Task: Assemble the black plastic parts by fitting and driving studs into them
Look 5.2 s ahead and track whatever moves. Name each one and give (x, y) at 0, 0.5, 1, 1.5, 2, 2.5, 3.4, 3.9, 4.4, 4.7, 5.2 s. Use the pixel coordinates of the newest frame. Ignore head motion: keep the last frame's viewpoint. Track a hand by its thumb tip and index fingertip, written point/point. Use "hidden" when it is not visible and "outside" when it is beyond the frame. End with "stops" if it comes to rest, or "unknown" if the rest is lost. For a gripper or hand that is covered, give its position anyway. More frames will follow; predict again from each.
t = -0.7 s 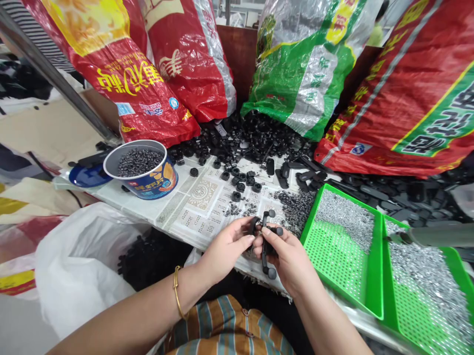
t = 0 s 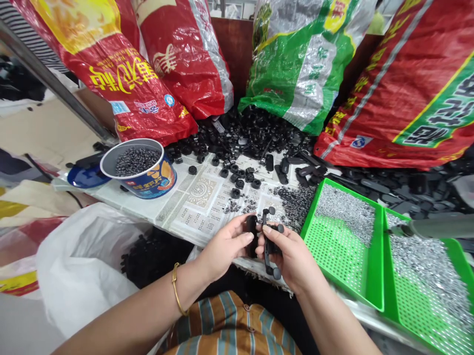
black plastic bracket with round knobs: (269, 244) (266, 243) (259, 240) (259, 236) (258, 234) (252, 225) (256, 232) (254, 231) (250, 226) (246, 223) (247, 222)
black oval plastic cover: (251, 236) (253, 233) (250, 230) (249, 228) (249, 224) (239, 213) (243, 220) (242, 220) (241, 219) stops
left hand: (256, 236)/(255, 216) (255, 240)/(257, 217) (255, 233)/(256, 215) (255, 230)/(256, 213) (261, 239)/(258, 213) (251, 228)/(246, 205) (258, 234)/(250, 207) (254, 233)/(254, 212) (250, 228)/(251, 211) (246, 223)/(249, 208) (247, 223)/(250, 208)
right hand: (263, 225)/(260, 228) (261, 227)/(260, 232) (255, 230)/(259, 228) (256, 228)/(262, 225) (255, 228)/(263, 225) (258, 241)/(264, 235) (258, 225)/(257, 218) (250, 221)/(250, 214) (246, 218)/(248, 214) (244, 215)/(245, 211) (245, 215)/(248, 211)

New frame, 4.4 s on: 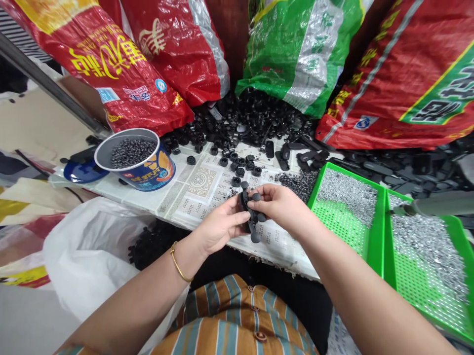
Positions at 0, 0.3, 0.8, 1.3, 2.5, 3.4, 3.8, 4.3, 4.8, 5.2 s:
black plastic bracket with round knobs: (253, 212) (248, 209) (250, 209) (249, 208) (260, 208) (259, 219) (231, 216) (215, 220) (219, 217) (220, 214)
black oval plastic cover: (243, 206) (240, 204) (242, 204) (241, 205) (242, 200) (213, 178) stops
left hand: (252, 214)/(253, 198) (248, 210)/(251, 195) (249, 210)/(251, 195) (246, 208)/(249, 195) (247, 211)/(247, 186) (228, 194)/(230, 178) (237, 217)/(238, 206) (218, 213)/(215, 208) (223, 213)/(217, 206) (230, 213)/(221, 207)
right hand: (248, 205)/(250, 201) (246, 202)/(247, 198) (246, 202)/(249, 198) (247, 202)/(249, 197) (256, 197)/(258, 194) (259, 210)/(261, 203) (236, 229)/(232, 207) (245, 201)/(243, 203) (245, 202)/(246, 202) (245, 212)/(243, 211)

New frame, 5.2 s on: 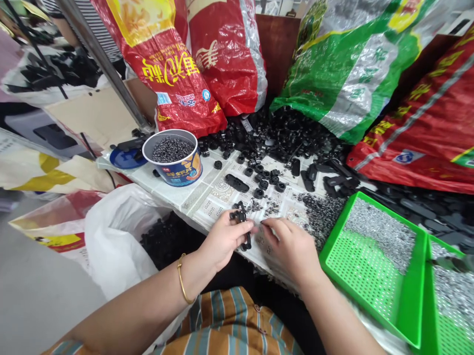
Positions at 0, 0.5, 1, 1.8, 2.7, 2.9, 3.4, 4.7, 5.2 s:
black plastic bracket with round knobs: (242, 223) (246, 225) (248, 222) (249, 222) (250, 223) (252, 220) (262, 224) (270, 230) (283, 237)
left hand: (253, 224)/(244, 216) (260, 227)/(248, 214) (252, 226)/(246, 211) (258, 232)/(246, 208) (255, 228)/(247, 214) (259, 229)/(255, 211) (266, 226)/(266, 224) (258, 204)/(263, 193) (242, 190)/(245, 188)
right hand: (267, 227)/(264, 225) (263, 229)/(262, 234) (261, 232)/(263, 240) (258, 230)/(265, 238) (266, 232)/(265, 240) (273, 227)/(266, 236) (270, 231)/(263, 235) (269, 227)/(266, 229) (280, 228)/(273, 228)

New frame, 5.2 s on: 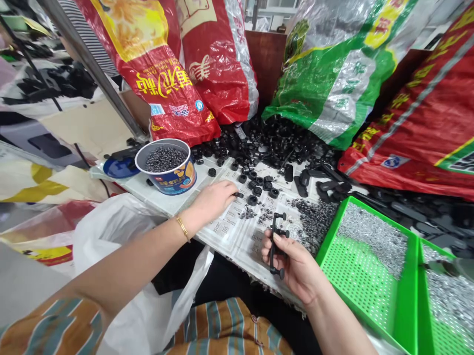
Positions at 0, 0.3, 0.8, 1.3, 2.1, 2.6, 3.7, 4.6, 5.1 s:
black plastic bracket with round knobs: (276, 245) (276, 243) (276, 250) (269, 254) (272, 253) (275, 254) (270, 252) (267, 248) (266, 254)
black oval plastic cover: (234, 193) (248, 227) (253, 241) (254, 242) (244, 242) (241, 241) (245, 244) (251, 247) (253, 247)
left hand: (235, 197)/(239, 195) (248, 232)/(256, 225) (260, 254)/(262, 227) (260, 238)/(253, 216) (259, 245)/(254, 219) (251, 236)/(252, 220) (244, 226)/(249, 234) (258, 245)/(264, 236) (257, 244)/(264, 236)
right hand: (272, 235)/(266, 235) (273, 232)/(265, 232) (272, 242)/(267, 242) (262, 244)/(262, 244) (267, 242)/(265, 242) (271, 242)/(269, 242) (266, 242)/(267, 238) (263, 237)/(264, 235) (260, 241)/(263, 240)

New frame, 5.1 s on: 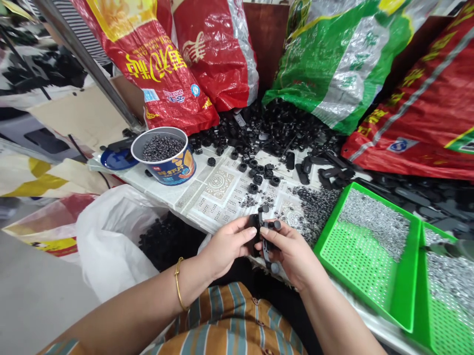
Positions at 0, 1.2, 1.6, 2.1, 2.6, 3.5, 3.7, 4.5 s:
black plastic bracket with round knobs: (267, 240) (276, 226) (254, 223) (248, 231) (247, 218) stops
black oval plastic cover: (253, 233) (243, 214) (238, 199) stops
left hand: (258, 231)/(265, 222) (248, 212)/(250, 197) (261, 224)/(264, 217) (251, 216)/(254, 219) (255, 226)/(247, 213) (258, 228)/(249, 209) (259, 230)/(250, 211) (259, 235)/(253, 212)
right hand: (261, 228)/(264, 227) (273, 216)/(272, 217) (256, 231)/(250, 210) (277, 199)/(275, 200) (264, 229)/(267, 226) (262, 226)/(261, 225) (261, 227)/(260, 227) (264, 235)/(266, 235)

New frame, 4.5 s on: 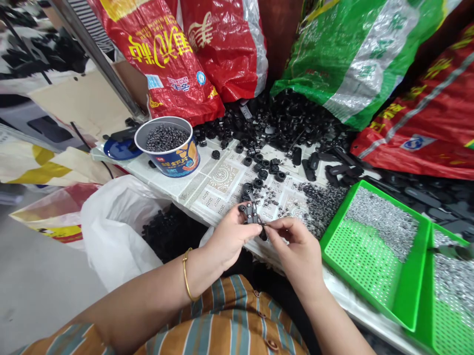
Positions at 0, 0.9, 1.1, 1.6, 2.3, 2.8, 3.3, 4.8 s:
black plastic bracket with round knobs: (253, 214) (273, 232) (274, 233) (278, 228) (270, 239) (279, 234) (277, 230) (275, 229)
black oval plastic cover: (247, 192) (247, 192) (247, 192) (247, 192) (247, 192) (246, 191) (263, 220) (264, 224)
left hand: (264, 229)/(258, 207) (276, 243)/(275, 229) (277, 245)/(277, 235) (268, 230)/(266, 222) (255, 208)/(254, 201) (254, 192)/(251, 189) (265, 218)/(268, 214) (271, 217)/(275, 215)
right hand: (269, 230)/(271, 230) (281, 218)/(267, 222) (273, 223)/(261, 221) (274, 221)/(276, 214) (263, 224)/(263, 232) (276, 219)/(271, 223) (274, 215)/(269, 218) (272, 221)/(275, 218)

